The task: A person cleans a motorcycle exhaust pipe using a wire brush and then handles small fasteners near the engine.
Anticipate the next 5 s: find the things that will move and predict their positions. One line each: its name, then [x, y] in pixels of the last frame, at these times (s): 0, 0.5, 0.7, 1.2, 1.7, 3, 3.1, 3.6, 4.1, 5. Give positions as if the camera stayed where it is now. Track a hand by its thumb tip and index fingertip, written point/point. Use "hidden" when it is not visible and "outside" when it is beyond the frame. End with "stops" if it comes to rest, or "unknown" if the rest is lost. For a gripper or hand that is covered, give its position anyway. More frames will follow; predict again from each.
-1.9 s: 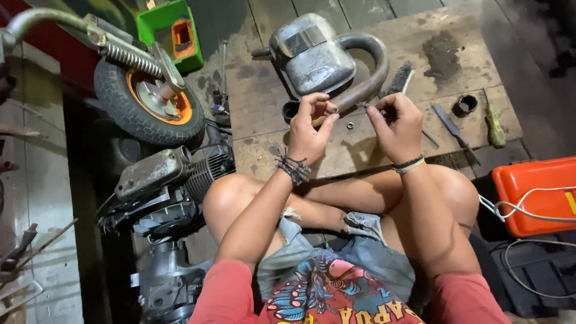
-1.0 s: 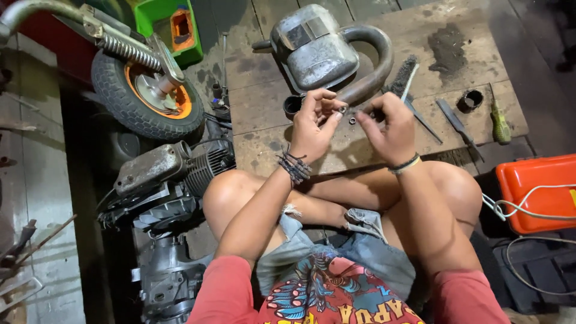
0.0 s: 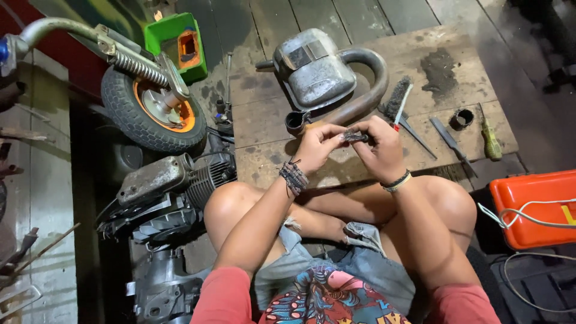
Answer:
dark scrap of sandpaper: [356, 137] [365, 130] [362, 133] [373, 136] [366, 135] [358, 140] [364, 136] [359, 141] [368, 136] [369, 136]
left hand: [343, 138]/[348, 130] [341, 134]/[346, 134] [341, 133]/[345, 135] [336, 135]/[340, 139] [339, 138]/[341, 142] [339, 140]/[342, 142] [338, 139]/[340, 141] stops
right hand: [348, 138]/[350, 132] [359, 139]/[359, 120] [358, 130]/[361, 134] [360, 131]/[364, 138] [358, 133]/[363, 138] [355, 139]/[357, 143] [356, 136]/[362, 139] [353, 139]/[356, 143] [359, 134]/[360, 138] [361, 133]/[360, 137]

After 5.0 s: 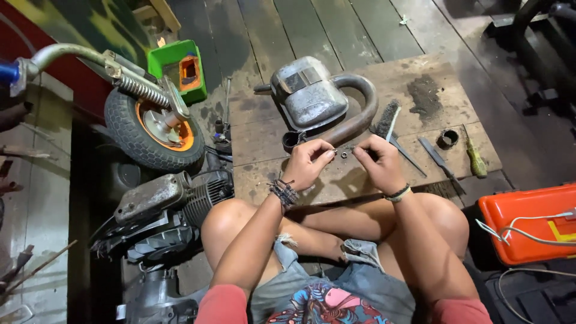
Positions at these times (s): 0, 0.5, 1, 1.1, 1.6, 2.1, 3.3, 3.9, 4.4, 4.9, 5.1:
dark scrap of sandpaper: [364, 152] [365, 152] [357, 146] [359, 146] [354, 148] [350, 153] [349, 147] [356, 146] [361, 149] [361, 144] [348, 149]
left hand: [331, 154]/[333, 155] [334, 155]/[337, 158] [331, 145]/[336, 149] [329, 144]/[334, 147] [332, 150]/[336, 154] [336, 154]/[343, 155] [332, 147]/[336, 140] [333, 150]/[335, 142] [333, 150]/[337, 144] [331, 146]/[335, 138] [336, 149]/[340, 141]
right hand: [356, 149]/[355, 153] [352, 149]/[355, 150] [351, 144]/[355, 146] [354, 143]/[355, 148] [350, 149]/[354, 150] [342, 158]/[344, 151] [348, 146]/[352, 150] [350, 145]/[354, 148] [355, 146]/[356, 149] [354, 143]/[356, 144] [349, 148]/[350, 150]

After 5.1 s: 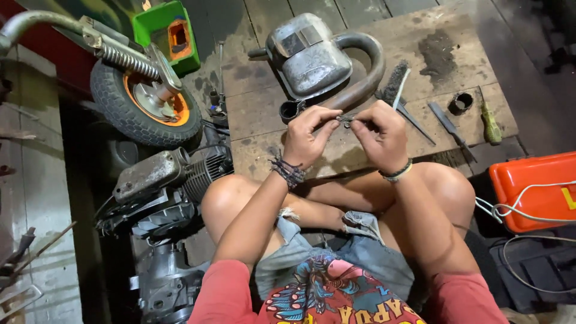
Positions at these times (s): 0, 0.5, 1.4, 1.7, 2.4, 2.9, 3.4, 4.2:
dark scrap of sandpaper: [351, 120] [364, 113] [356, 120] [357, 118] [358, 118] [350, 122] [362, 111] [362, 112]

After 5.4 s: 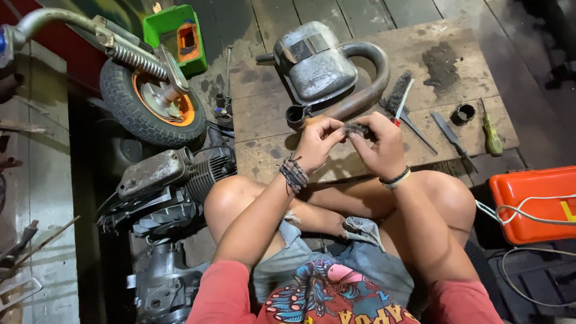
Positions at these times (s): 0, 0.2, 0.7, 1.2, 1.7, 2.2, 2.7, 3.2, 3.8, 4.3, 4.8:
dark scrap of sandpaper: [358, 130] [356, 124] [352, 126] [374, 123] [369, 125] [357, 129] [375, 124] [373, 123] [371, 126] [370, 126] [363, 128]
right hand: [350, 134]/[351, 124] [365, 127]/[359, 123] [353, 126]/[353, 132] [367, 123]/[367, 129] [364, 126]/[371, 128] [354, 129]/[355, 133] [369, 121]/[368, 127] [366, 119]/[370, 123] [362, 125]/[365, 130] [365, 125]/[364, 129] [358, 128]/[358, 132]

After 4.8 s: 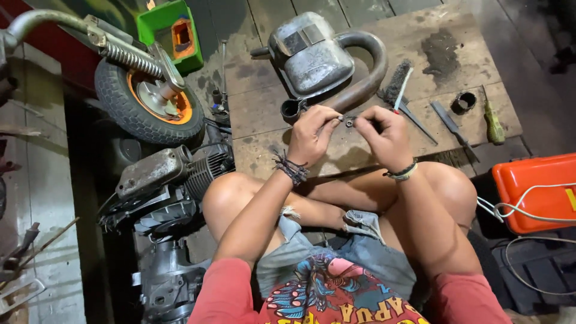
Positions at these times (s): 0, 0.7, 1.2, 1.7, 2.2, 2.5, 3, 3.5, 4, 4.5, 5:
left hand: [338, 119]/[342, 118] [342, 124]/[345, 127] [340, 120]/[346, 118] [339, 121]/[342, 122] [339, 122]/[338, 118] [344, 126]/[343, 119] [337, 121]/[336, 110] [335, 120]/[332, 107] stops
right hand: [357, 121]/[357, 125] [348, 129]/[351, 118] [347, 128]/[349, 115] [359, 126]/[359, 122] [354, 132]/[354, 128] [362, 129]/[360, 130] [353, 129]/[353, 125] stops

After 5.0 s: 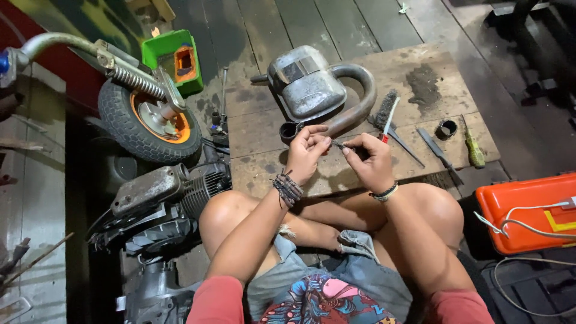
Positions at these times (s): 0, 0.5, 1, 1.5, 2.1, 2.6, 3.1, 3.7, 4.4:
small metal nut: [331, 140] [332, 140] [332, 140] [335, 137] [325, 130] [329, 132] [329, 135] stops
dark scrap of sandpaper: [346, 147] [345, 145] [345, 145] [349, 140] [368, 125] [342, 136] [349, 136] [348, 139] [344, 140]
left hand: [327, 139]/[325, 128] [327, 138]/[324, 128] [332, 142]/[326, 126] [332, 138]/[326, 123] [322, 129]/[313, 108] [328, 132]/[316, 107] [325, 137]/[316, 113] [327, 138]/[318, 114] [329, 139]/[323, 116]
right hand: [346, 150]/[345, 146] [345, 148]/[344, 144] [346, 148]/[345, 144] [350, 144]/[350, 140] [371, 129]/[368, 126] [343, 141]/[343, 135] [352, 142]/[351, 136] [349, 143]/[348, 138] [344, 144]/[344, 139]

